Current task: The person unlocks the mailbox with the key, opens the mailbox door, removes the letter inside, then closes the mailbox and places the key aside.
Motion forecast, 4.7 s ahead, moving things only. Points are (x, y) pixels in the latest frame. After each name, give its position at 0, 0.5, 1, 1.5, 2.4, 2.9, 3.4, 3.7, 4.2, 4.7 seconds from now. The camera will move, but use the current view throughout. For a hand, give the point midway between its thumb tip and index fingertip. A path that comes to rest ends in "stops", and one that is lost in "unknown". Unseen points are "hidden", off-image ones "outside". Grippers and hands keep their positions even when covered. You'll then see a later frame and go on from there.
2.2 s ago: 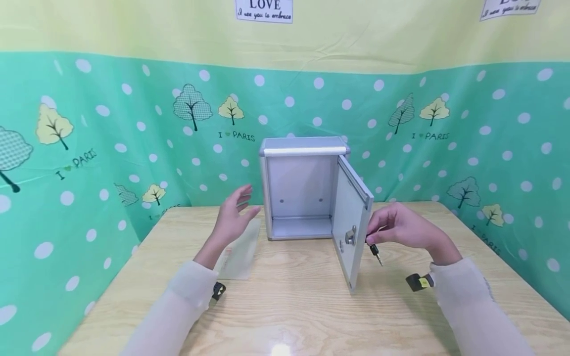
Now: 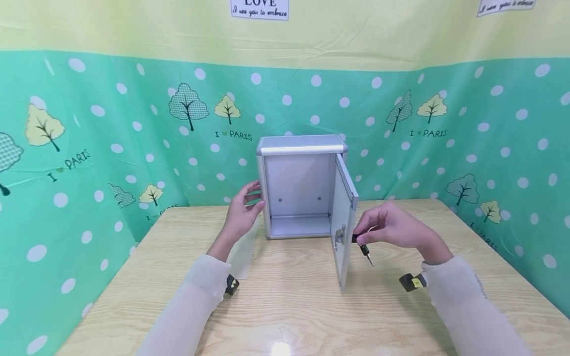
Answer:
gray mailbox door: (343, 220) (338, 220) (331, 218) (322, 215) (310, 208) (306, 204) (304, 201) (303, 199) stops
bunch of black-headed keys: (361, 244) (353, 245) (340, 244) (324, 241) (300, 232) (291, 226) (285, 221) (282, 218) (280, 213) (279, 210)
right hand: (357, 241) (349, 242) (336, 243) (321, 241) (297, 232) (287, 226) (280, 219) (278, 215) (275, 210) (274, 207)

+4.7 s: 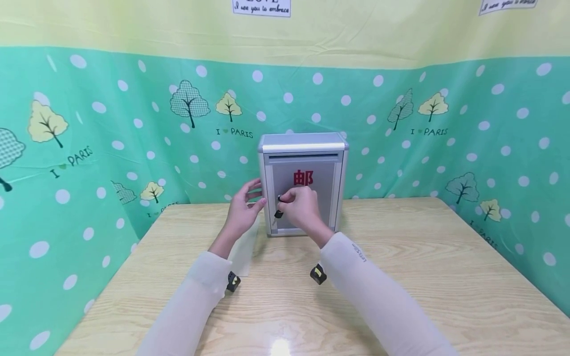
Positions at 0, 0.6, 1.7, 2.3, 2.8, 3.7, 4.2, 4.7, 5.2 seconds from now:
bunch of black-headed keys: (280, 208) (279, 207) hidden hidden hidden hidden hidden (285, 221) (281, 230)
right hand: (275, 204) (274, 203) (271, 208) (272, 208) (271, 209) (271, 210) (272, 209) (276, 216) (274, 222)

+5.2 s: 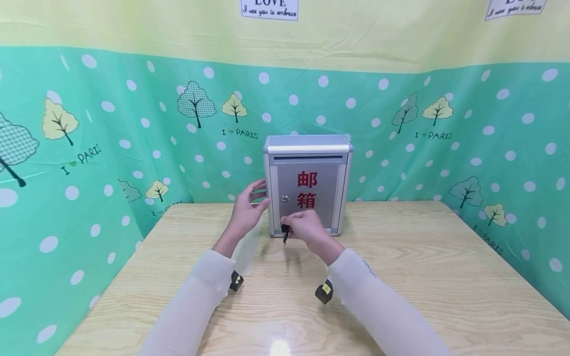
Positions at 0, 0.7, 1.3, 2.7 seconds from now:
bunch of black-headed keys: (285, 230) (285, 246) (288, 249) (279, 254)

